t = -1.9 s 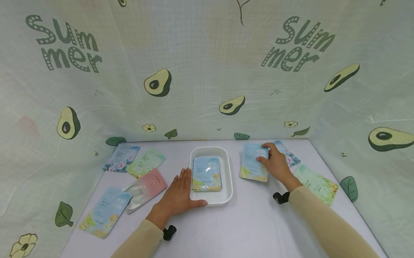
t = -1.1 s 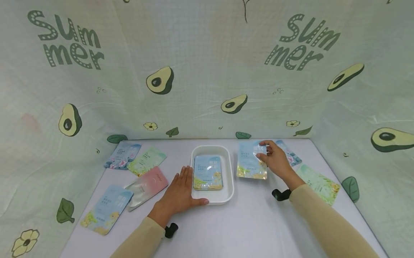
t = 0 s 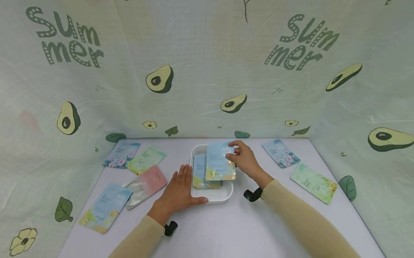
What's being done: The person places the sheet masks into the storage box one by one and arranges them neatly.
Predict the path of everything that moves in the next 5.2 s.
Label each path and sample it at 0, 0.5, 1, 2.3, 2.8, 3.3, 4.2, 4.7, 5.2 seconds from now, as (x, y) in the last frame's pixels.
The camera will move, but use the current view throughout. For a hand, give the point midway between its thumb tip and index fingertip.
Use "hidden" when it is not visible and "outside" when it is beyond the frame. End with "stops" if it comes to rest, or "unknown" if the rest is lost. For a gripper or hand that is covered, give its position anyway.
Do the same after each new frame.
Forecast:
light blue sheet mask with yellow flowers: (221, 161) (208, 168) stops
green sheet mask: (314, 183) (314, 183) (314, 183) (312, 180) (310, 182) (282, 182) (248, 174) stops
right hand: (228, 151) (215, 157) (213, 159) (313, 180) (310, 194) (277, 202) (253, 169) (254, 172) (254, 172)

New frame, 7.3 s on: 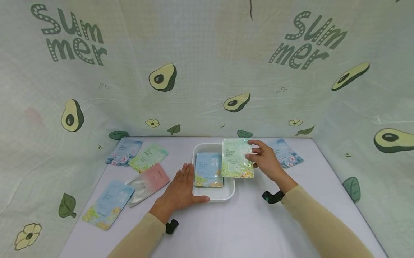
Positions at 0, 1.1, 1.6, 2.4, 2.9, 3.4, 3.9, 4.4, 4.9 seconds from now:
green sheet mask: (237, 158) (209, 168) stops
blue sheet mask with pink flowers: (285, 153) (285, 153) (285, 153) (285, 153) (283, 154) (283, 155) (268, 162) (252, 174) (253, 175)
right hand: (249, 149) (216, 159) (218, 158) (268, 157) (288, 163) (279, 168) (262, 179) (249, 190) (259, 170)

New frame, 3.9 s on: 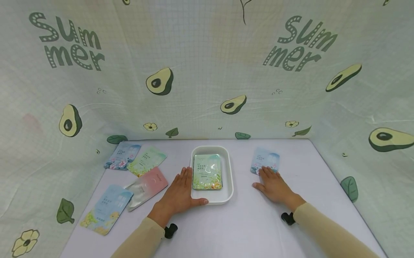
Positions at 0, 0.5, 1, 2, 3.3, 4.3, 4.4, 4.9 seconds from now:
blue sheet mask with pink flowers: (265, 163) (250, 175) (251, 176) (253, 173) (253, 161) (213, 165) (210, 166) (207, 170)
right hand: (260, 179) (247, 190) (257, 171) (262, 165) (264, 151) (221, 155) (218, 156) (215, 161)

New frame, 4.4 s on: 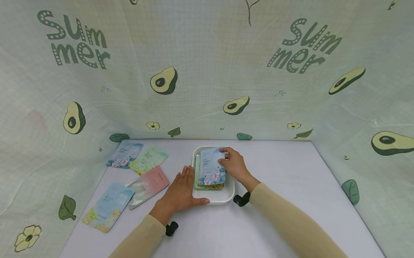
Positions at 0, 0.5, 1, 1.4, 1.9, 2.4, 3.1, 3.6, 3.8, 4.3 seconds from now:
pink and silver sheet mask: (148, 187) (148, 187) (148, 187) (148, 187) (148, 187) (148, 187) (152, 185) (169, 181) stops
right hand: (220, 157) (217, 161) (227, 158) (230, 173) (228, 186) (226, 186) unknown

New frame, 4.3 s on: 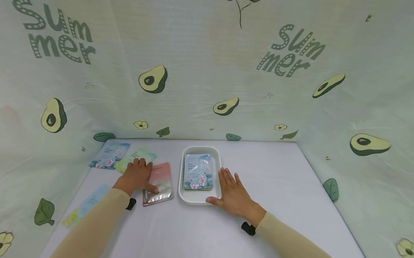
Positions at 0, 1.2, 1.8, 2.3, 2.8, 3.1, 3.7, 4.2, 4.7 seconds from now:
pink and silver sheet mask: (157, 183) (160, 179) (162, 172) (161, 169) (159, 167) (159, 167) (166, 162) (196, 169) (198, 169)
left hand: (154, 180) (159, 176) (153, 161) (155, 168) (150, 164) (150, 163) (155, 157) (188, 164) (191, 163)

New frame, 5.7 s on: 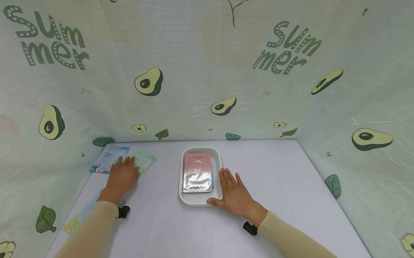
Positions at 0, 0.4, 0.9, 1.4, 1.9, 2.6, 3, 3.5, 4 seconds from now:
green sheet mask: (137, 165) (138, 167) (150, 172) (156, 182) (155, 182) (155, 182) (155, 178) (153, 179) (153, 174)
left hand: (134, 164) (132, 175) (150, 184) (150, 188) (150, 176) (151, 178) (149, 165) (148, 171) (145, 166)

